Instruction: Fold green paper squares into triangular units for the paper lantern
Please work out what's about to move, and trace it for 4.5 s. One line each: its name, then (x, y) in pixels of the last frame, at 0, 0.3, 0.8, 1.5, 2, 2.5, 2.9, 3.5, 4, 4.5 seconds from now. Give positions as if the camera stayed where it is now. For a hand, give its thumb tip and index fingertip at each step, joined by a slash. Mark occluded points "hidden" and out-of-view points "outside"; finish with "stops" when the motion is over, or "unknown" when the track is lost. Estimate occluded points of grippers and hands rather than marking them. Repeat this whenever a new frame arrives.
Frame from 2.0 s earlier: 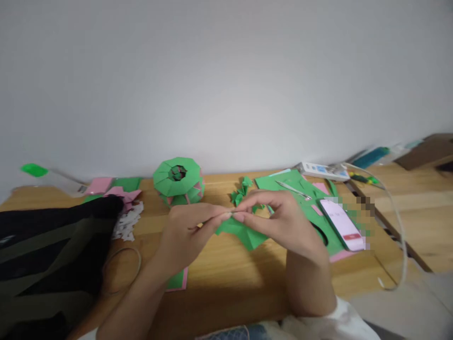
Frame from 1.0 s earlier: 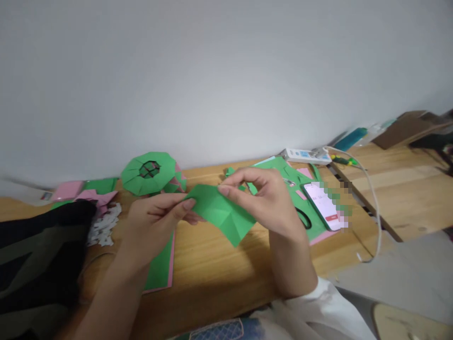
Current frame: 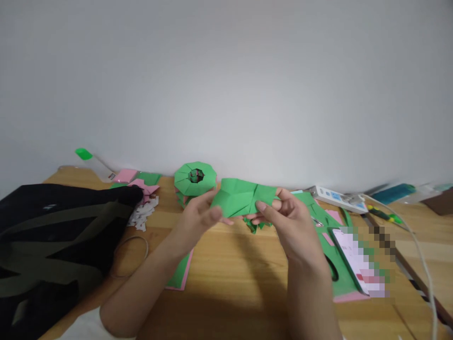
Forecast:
green folded paper unit: (243, 199) (243, 190) (236, 223) (232, 276) (241, 308) (243, 307) (243, 304) (244, 287) (237, 269) (236, 281)
right hand: (255, 202)/(259, 197) (258, 199)/(255, 200) (260, 216)/(253, 204) (254, 274)/(247, 268) (255, 304)/(245, 303) (251, 307)/(243, 300) (250, 303)/(241, 295) (251, 279)/(245, 280) (245, 286)/(253, 247) (267, 275)/(265, 257)

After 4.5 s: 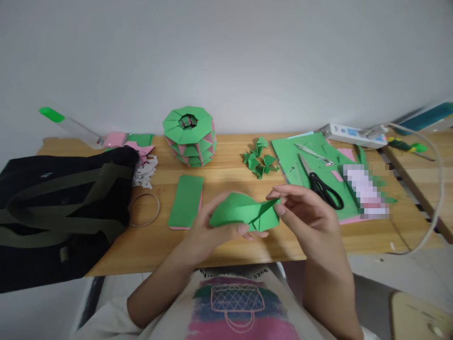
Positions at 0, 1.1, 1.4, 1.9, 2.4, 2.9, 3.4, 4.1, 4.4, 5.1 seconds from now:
green folded paper unit: (244, 213) (246, 230) (246, 218) (242, 208) (240, 206) (242, 206) (240, 199) (238, 192) (236, 190) (236, 204)
left hand: (253, 223)/(248, 203) (238, 235)/(248, 234) (245, 223)/(247, 202) (245, 202)/(240, 203) (242, 198)/(239, 199) (250, 212)/(242, 204) (247, 209)/(236, 192) (246, 196)/(237, 194) (242, 196)/(232, 191) (255, 207)/(246, 198)
right hand: (276, 206)/(274, 189) (264, 219)/(265, 213) (264, 213)/(267, 208) (273, 212)/(270, 206) (271, 217)/(262, 207) (268, 211)/(263, 198) (261, 208)/(263, 206) (262, 206)/(260, 191) (266, 210)/(261, 201) (266, 217)/(257, 204)

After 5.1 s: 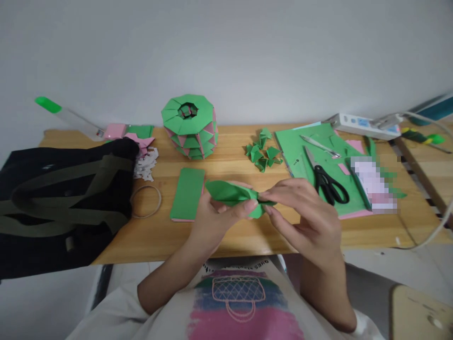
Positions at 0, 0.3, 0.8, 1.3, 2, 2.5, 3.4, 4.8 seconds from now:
green folded paper unit: (238, 196) (240, 199) (248, 204) (253, 200) (254, 205) (258, 205) (259, 213) (261, 207)
left hand: (257, 199)/(248, 190) (259, 207)/(252, 195) (261, 212)/(261, 196) (232, 189)/(243, 184) (248, 204)/(258, 192) (262, 215)/(262, 188) (254, 197)/(253, 199) (258, 195)/(257, 203)
right hand: (269, 210)/(260, 197) (266, 206)/(268, 185) (262, 203)/(267, 202) (265, 199)/(269, 203) (256, 199)/(260, 201) (261, 198)/(264, 205) (255, 203)/(257, 198) (266, 200)/(270, 208)

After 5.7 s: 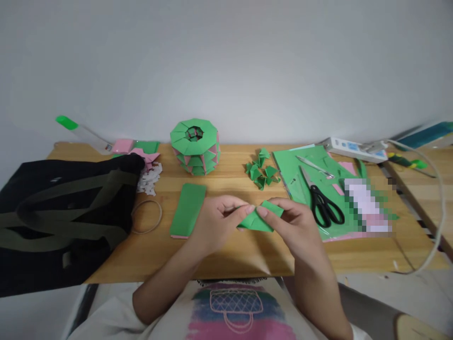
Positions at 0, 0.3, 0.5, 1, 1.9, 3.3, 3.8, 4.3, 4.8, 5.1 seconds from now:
green folded paper unit: (258, 218) (256, 213) (253, 211) (254, 213) (251, 218) (246, 213) (237, 205) (232, 208) (236, 210) (236, 210)
roll of white double-sided tape: (147, 216) (147, 216) (147, 216) (147, 216) (147, 216) (147, 216) (147, 216) (165, 208) (221, 237) (226, 246)
left hand: (253, 207)/(254, 216) (249, 200)/(249, 210) (245, 197)/(244, 208) (246, 197)/(245, 208) (247, 200)/(249, 208) (235, 206)/(238, 201) (177, 212)/(180, 213) (164, 220)/(167, 221) (222, 241)/(227, 216) (230, 232)/(239, 217)
right hand: (258, 211)/(261, 216) (258, 205)/(263, 213) (264, 206)/(264, 203) (268, 208)/(269, 204) (256, 211)/(254, 217) (248, 207)/(249, 214) (240, 203)/(241, 207) (236, 204)/(237, 198) (231, 232)/(221, 215) (232, 236)/(220, 228)

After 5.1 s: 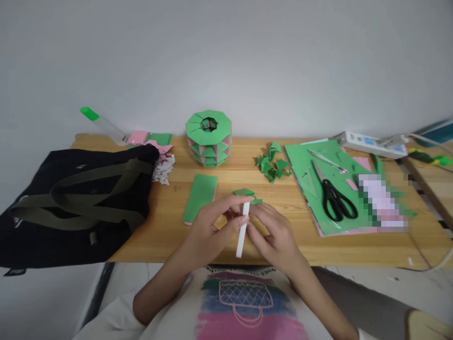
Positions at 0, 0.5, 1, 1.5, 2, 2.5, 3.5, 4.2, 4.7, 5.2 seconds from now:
roll of white double-sided tape: (243, 230) (245, 215) (240, 208) (234, 198) (234, 198) (235, 208) (168, 196) (163, 202) stops
black-handled scissors: (332, 195) (331, 193) (365, 196) (343, 201) (297, 224) (294, 225) (332, 195) (334, 200) stops
small strip of white tape: hidden hidden hidden hidden hidden hidden hidden (264, 206) (263, 210) (269, 185)
left hand: (247, 216)/(255, 203) (247, 219)/(249, 195) (245, 202)/(246, 182) (241, 194)/(241, 173) (238, 191)/(248, 171) (241, 196)/(257, 195) (180, 198)/(183, 187) (259, 218)/(265, 200) (246, 215)/(256, 200) (244, 229)/(247, 210)
right hand: (247, 222)/(235, 214) (323, 200)/(326, 202) (365, 213)/(350, 216) (326, 233)/(302, 214) (299, 238)/(305, 240) (298, 238)/(306, 243) (330, 205)/(336, 211) (266, 211)/(262, 214) (268, 217)/(267, 223) (259, 208)/(266, 188)

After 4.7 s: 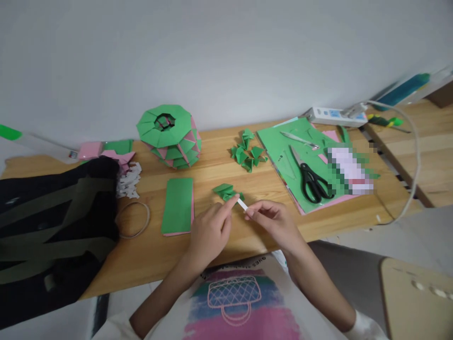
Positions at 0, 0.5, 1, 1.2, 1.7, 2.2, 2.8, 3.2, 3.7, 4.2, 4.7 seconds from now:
small strip of white tape: (242, 204) (246, 176) (241, 178) (241, 177) (239, 179) (236, 180) (233, 181) (238, 180) (231, 188) (227, 196) (229, 194)
left hand: (226, 212)/(234, 195) (228, 226)/(228, 205) (230, 227)/(228, 205) (233, 226)/(227, 204) (232, 222)/(227, 200) (229, 226)/(227, 202) (225, 228)/(228, 204) (226, 221)/(226, 197) (228, 220)/(229, 201) stops
right hand: (246, 211)/(247, 217) (240, 201)/(243, 180) (236, 201)/(238, 180) (236, 201)/(238, 181) (239, 201)/(237, 184) (240, 201)/(234, 184) (238, 202)/(230, 186) (240, 201)/(236, 184) (236, 197)/(235, 195) (234, 194)/(233, 200) (233, 194)/(235, 199)

